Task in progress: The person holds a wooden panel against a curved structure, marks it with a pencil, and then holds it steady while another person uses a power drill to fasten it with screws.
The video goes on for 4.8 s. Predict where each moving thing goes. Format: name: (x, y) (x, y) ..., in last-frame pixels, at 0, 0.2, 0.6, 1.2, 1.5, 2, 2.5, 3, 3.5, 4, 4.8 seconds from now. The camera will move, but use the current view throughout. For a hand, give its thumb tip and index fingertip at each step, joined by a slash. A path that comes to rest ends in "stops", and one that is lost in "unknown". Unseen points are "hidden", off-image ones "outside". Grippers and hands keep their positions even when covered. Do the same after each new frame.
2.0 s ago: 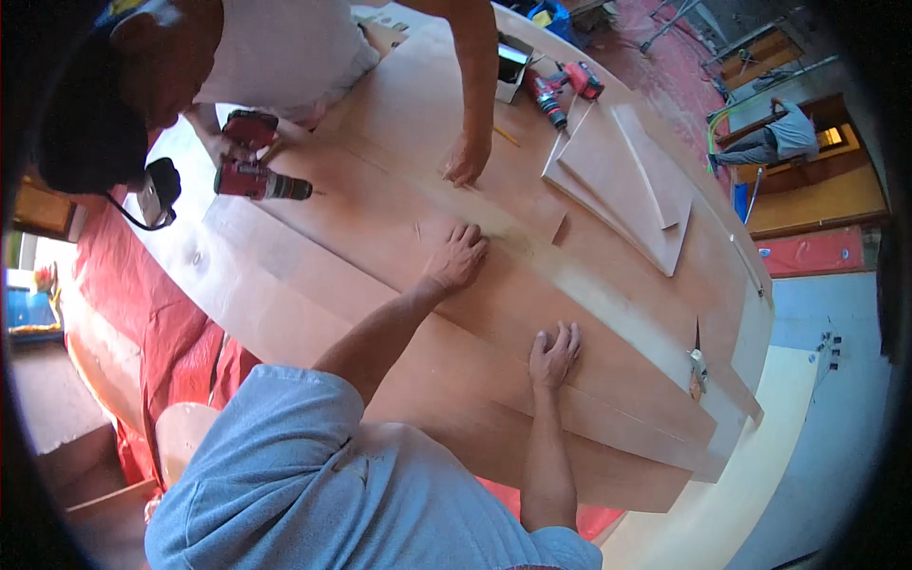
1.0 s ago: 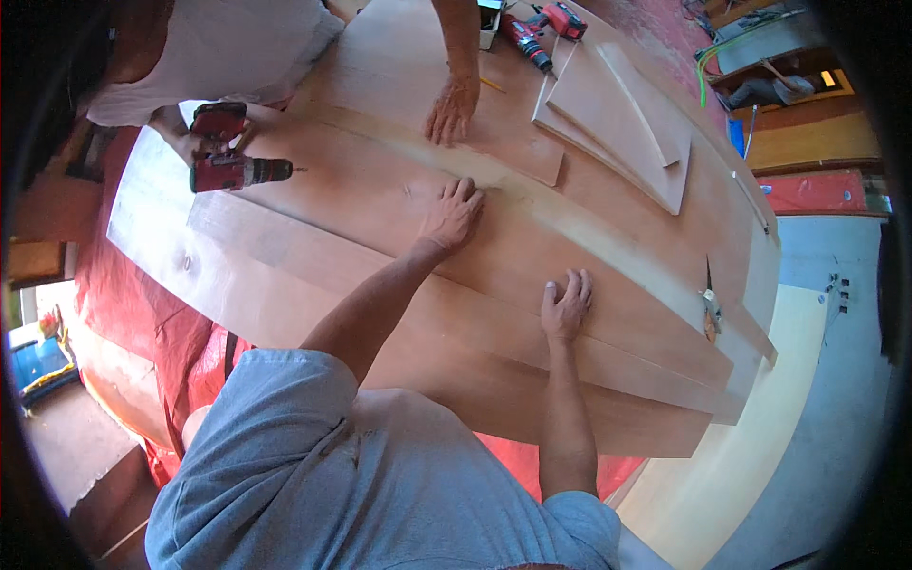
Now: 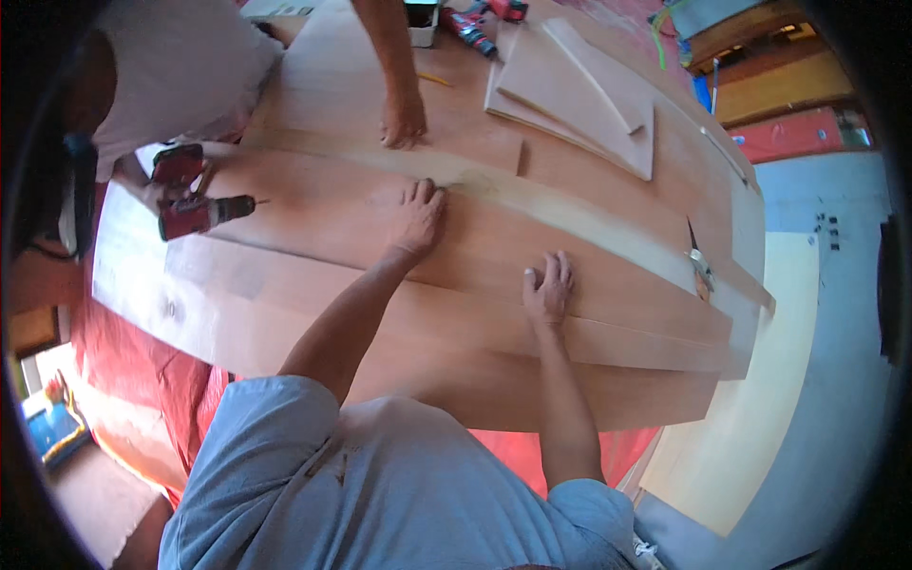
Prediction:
narrow plywood strip with short overlapping end piece: (432, 131) (432, 131) (432, 131) (432, 131) (432, 131) (432, 131) (432, 131) (440, 132) (433, 139) (436, 138) (399, 132)
right hand: (531, 268)/(551, 251) (529, 269)/(547, 251) (529, 266)/(547, 248) (532, 266)/(550, 247) (530, 266)/(549, 248) (529, 265)/(547, 246) (539, 238)/(551, 229) (493, 171)/(494, 120) stops

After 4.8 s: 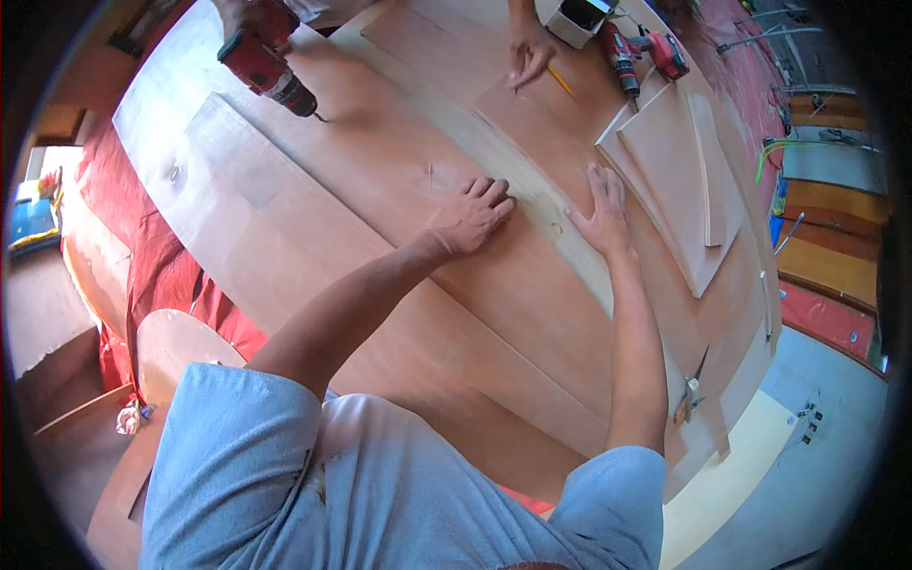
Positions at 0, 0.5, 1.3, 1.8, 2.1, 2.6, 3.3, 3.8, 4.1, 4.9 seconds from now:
narrow plywood strip with short overlapping end piece: (507, 117) (504, 102) (495, 109) (495, 107) (492, 107) (495, 101) (493, 97) stops
left hand: (502, 220)/(511, 199) (473, 112)/(490, 88) (469, 111)/(485, 94) (472, 111)/(485, 95) (472, 112)/(484, 97) (474, 110)/(485, 95) (475, 112)/(487, 95) (474, 113)/(488, 95) (473, 112)/(488, 96) (503, 143)/(516, 128)
right hand: (570, 207)/(594, 158) (571, 207)/(593, 160) (573, 212)/(595, 163) (573, 210)/(595, 162) (573, 211)/(596, 163) (569, 204)/(590, 158) (546, 157)/(566, 116) (525, 156)/(542, 115) stops

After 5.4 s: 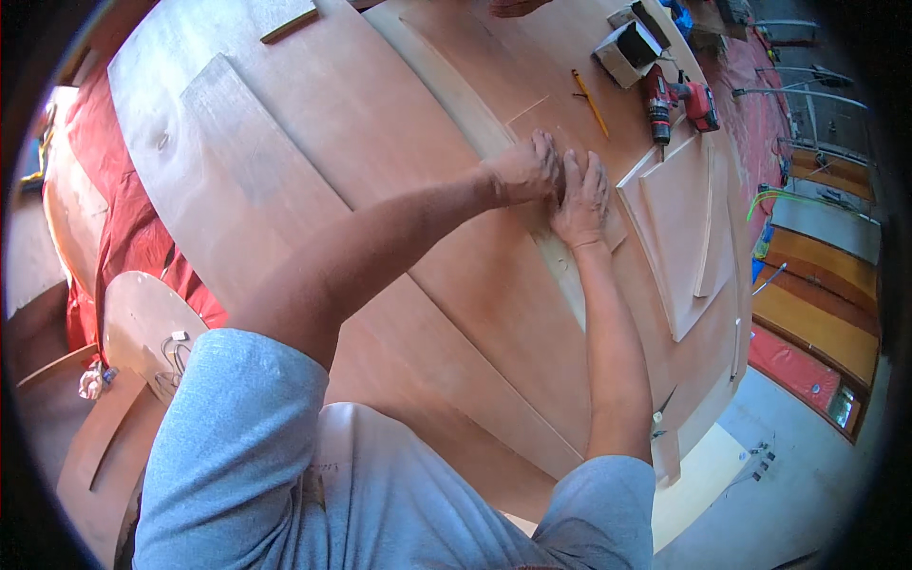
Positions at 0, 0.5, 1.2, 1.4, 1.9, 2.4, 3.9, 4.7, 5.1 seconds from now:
left hand: (544, 174)/(554, 146) (543, 172)/(549, 143) (603, 161)/(605, 145) (593, 170)/(607, 153) (582, 163)/(597, 151) (569, 162)/(589, 150) (582, 166)/(595, 155) (491, 120)/(533, 85) (492, 129)/(539, 92)
right hand: (552, 184)/(572, 144) (551, 190)/(572, 148) (557, 182)/(577, 153) (584, 178)/(588, 162) (597, 191)/(603, 176) (576, 242)/(615, 208) (602, 188)/(609, 176) stops

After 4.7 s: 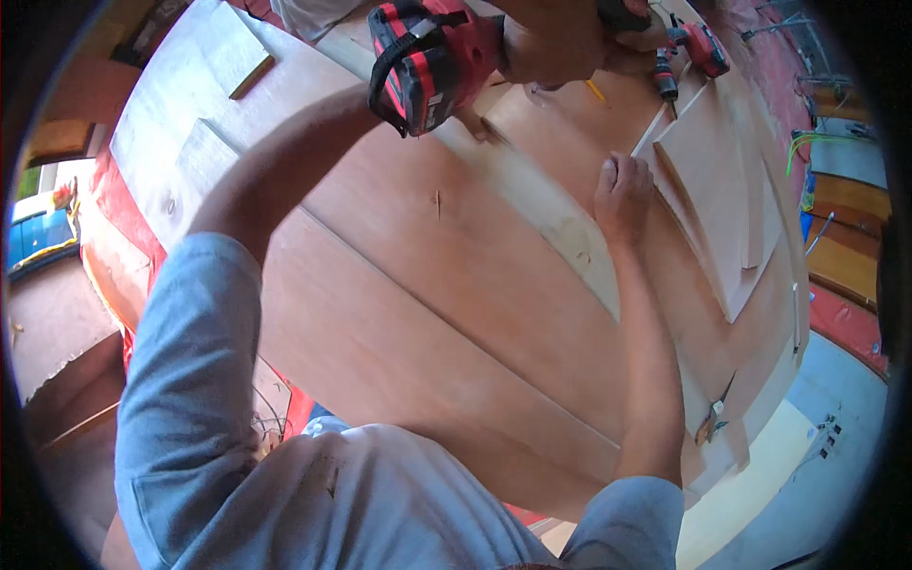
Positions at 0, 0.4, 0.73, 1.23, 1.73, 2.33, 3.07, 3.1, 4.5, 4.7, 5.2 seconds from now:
narrow plywood strip with short overlapping end piece: (499, 103) (512, 122) (510, 106) (500, 103) (510, 99) (513, 100) (513, 99) (512, 98) (500, 127) (509, 116) (496, 87)
left hand: (479, 116)/(510, 69) (481, 126)/(519, 74) (490, 129)/(531, 77) (484, 123)/(507, 73) (483, 121)/(500, 52) (484, 121)/(498, 54) (487, 115)/(504, 53) (487, 112)/(500, 50) (460, 177)/(475, 108) (455, 154)/(454, 92) (447, 146)/(446, 94)
right hand: (608, 157)/(614, 150) (608, 160)/(615, 154) (610, 158)/(615, 150) (611, 159)/(615, 151) (540, 170)/(591, 122) (545, 174)/(593, 127) (549, 175)/(597, 123) (550, 175)/(597, 122) (589, 118)/(522, 175) (594, 123)/(533, 166) (553, 165)/(581, 110)

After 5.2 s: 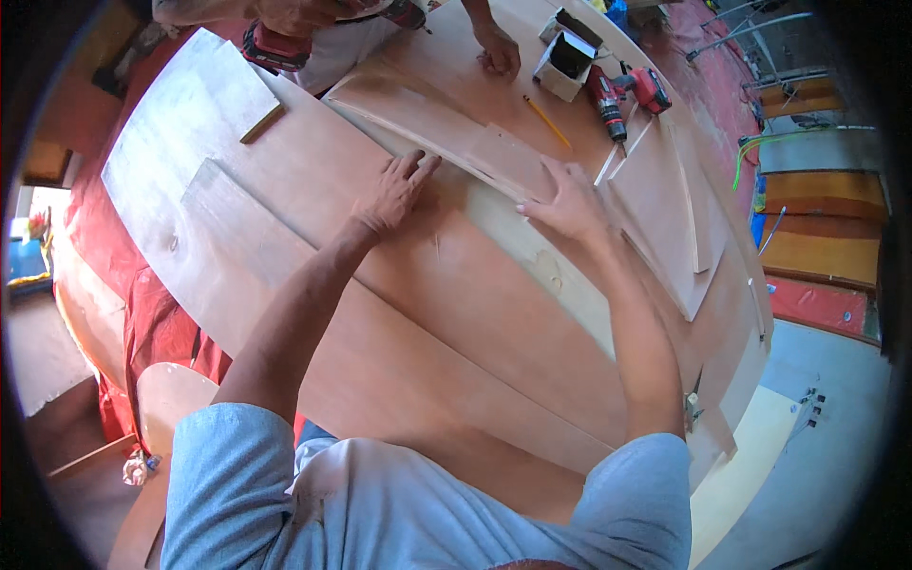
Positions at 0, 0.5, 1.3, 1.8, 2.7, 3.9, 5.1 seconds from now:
narrow plywood strip with short overlapping end piece: (477, 142) (475, 145) (475, 147) (482, 157) (498, 162) stops
left hand: (438, 195)/(437, 150) (433, 193)/(435, 154) (434, 193)/(432, 156) (433, 192)/(434, 155) (489, 164)/(482, 158) (484, 155)/(472, 150) (485, 160)/(470, 150)
right hand: (527, 207)/(547, 159) (490, 203)/(517, 149) (508, 213)/(543, 162) (519, 223)/(550, 170) stops

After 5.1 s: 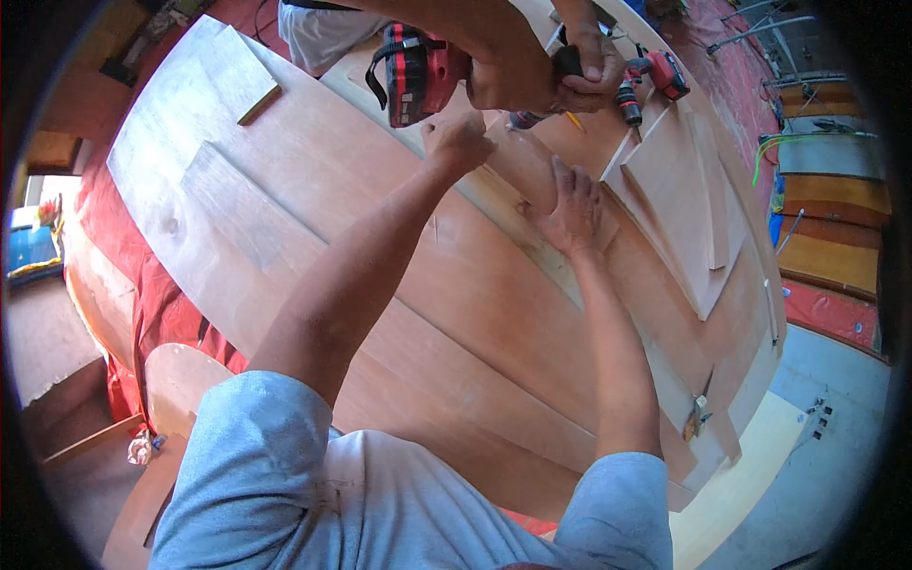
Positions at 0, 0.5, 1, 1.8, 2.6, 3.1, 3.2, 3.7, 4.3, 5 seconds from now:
narrow plywood strip with short overlapping end piece: (502, 140) (505, 141) (488, 133) (491, 138) (491, 131) (485, 137) (477, 148) (470, 168) (469, 151) (468, 173)
left hand: (492, 141)/(476, 131) (493, 141)/(481, 125) (454, 138)/(460, 107) (483, 134)/(492, 90) (473, 158)/(484, 99) (468, 168)/(474, 103) (459, 180)/(470, 111) (454, 168)/(468, 139) (454, 150)/(459, 109) (449, 159)/(455, 127)
right hand: (523, 204)/(560, 151) (521, 205)/(559, 153) (529, 205)/(559, 154) (537, 209)/(560, 152) (523, 197)/(554, 147) (507, 193)/(535, 136) (503, 203)/(529, 144) (516, 203)/(530, 162) (521, 196)/(510, 160) (515, 201)/(508, 176)

